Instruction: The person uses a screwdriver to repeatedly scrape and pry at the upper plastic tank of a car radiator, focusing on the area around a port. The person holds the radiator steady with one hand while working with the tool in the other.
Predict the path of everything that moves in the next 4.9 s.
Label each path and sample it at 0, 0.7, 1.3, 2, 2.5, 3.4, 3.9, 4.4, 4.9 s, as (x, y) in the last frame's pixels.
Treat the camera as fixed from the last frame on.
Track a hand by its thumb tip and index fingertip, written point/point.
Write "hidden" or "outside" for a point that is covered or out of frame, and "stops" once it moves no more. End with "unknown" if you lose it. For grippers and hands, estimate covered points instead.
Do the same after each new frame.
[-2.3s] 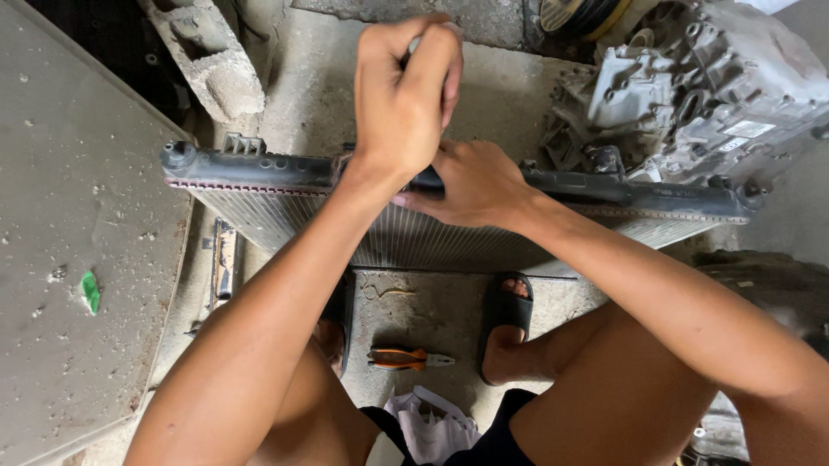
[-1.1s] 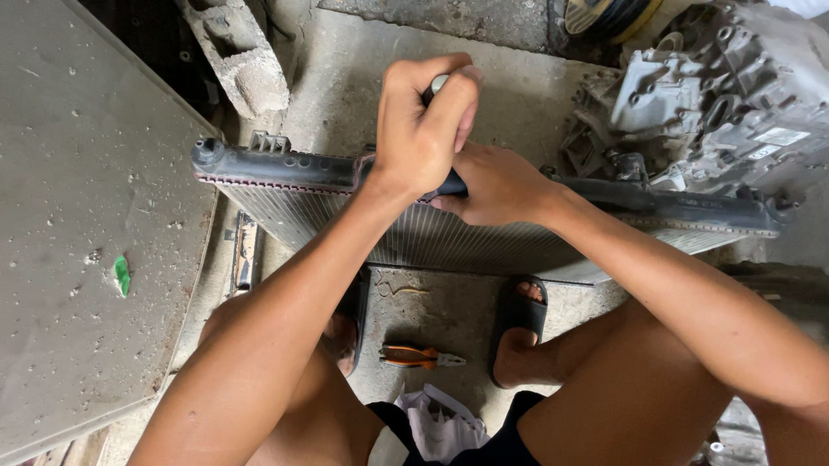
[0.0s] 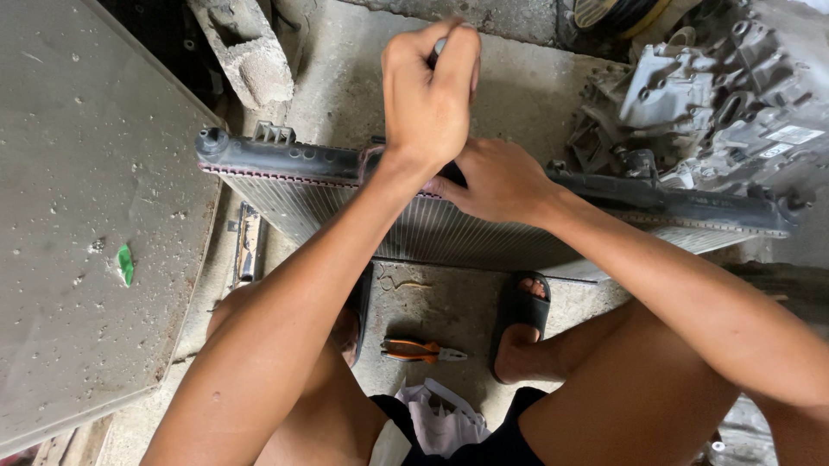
black-handled screwdriver: (437, 78) (438, 55) (434, 51) (447, 99) (450, 125) (467, 188) (463, 186) (467, 186) (474, 189)
left hand: (462, 34)/(465, 81) outside/(454, 44) outside/(459, 48) (452, 39)/(456, 97) (480, 91)/(473, 137) (501, 176)/(482, 184) (494, 174)/(484, 180) (497, 175)/(489, 181) (506, 177)/(490, 188)
right hand: (429, 186)/(447, 166) (423, 178)/(443, 142) (422, 173)/(438, 135) (436, 171)/(451, 128) (454, 183)/(479, 160) (482, 184)/(481, 163) (478, 183)/(484, 170) (480, 182)/(485, 164) (486, 192)/(490, 177)

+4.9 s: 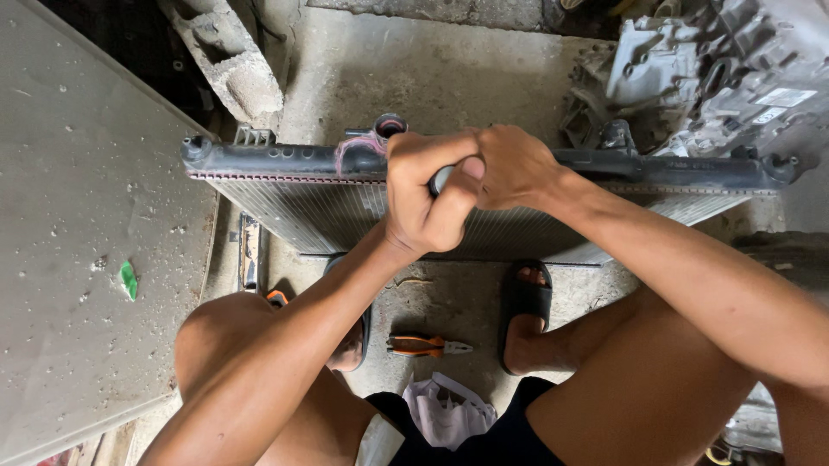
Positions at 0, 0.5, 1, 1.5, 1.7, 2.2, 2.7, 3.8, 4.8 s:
black-handled screwdriver: (443, 180) (442, 171) (458, 109) (449, 69) (449, 64) (446, 55) (447, 52) (432, 67) (441, 50)
left hand: (472, 165)/(460, 177) (471, 154)/(459, 166) (488, 78)/(470, 104) (478, 29)/(478, 68) (479, 18)/(474, 65) outside/(472, 60) outside/(474, 48) (456, 23)/(461, 71) outside/(470, 49)
right hand: (472, 182)/(476, 167) (476, 182)/(489, 173) (457, 171)/(467, 164) (439, 166)/(459, 155) (437, 163)/(456, 153) (433, 155)/(457, 152) (436, 150)/(458, 139) (426, 159)/(480, 164) (426, 148)/(456, 148)

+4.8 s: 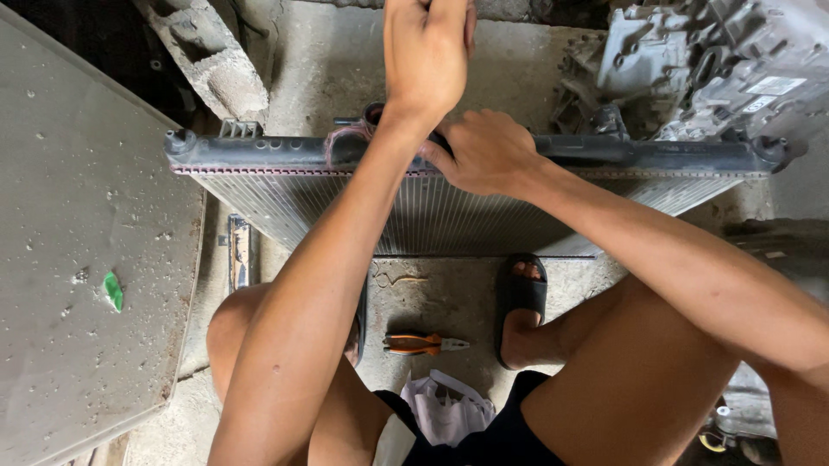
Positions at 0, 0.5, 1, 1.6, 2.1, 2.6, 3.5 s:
black-handled screwdriver: (429, 45) (430, 48) (432, 50) (431, 50) (428, 44) (333, 74) (428, 117)
left hand: outside/(458, 43) outside/(459, 26) (465, 0)/(457, 22) outside/(461, 23) outside/(456, 44) outside/(342, 47) (413, 2)/(442, 77)
right hand: (416, 146)/(446, 144) (417, 142)/(452, 148) (415, 138)/(454, 149) (416, 138)/(453, 147) (415, 151)/(449, 142) (453, 141)/(471, 116) (420, 162)/(419, 156)

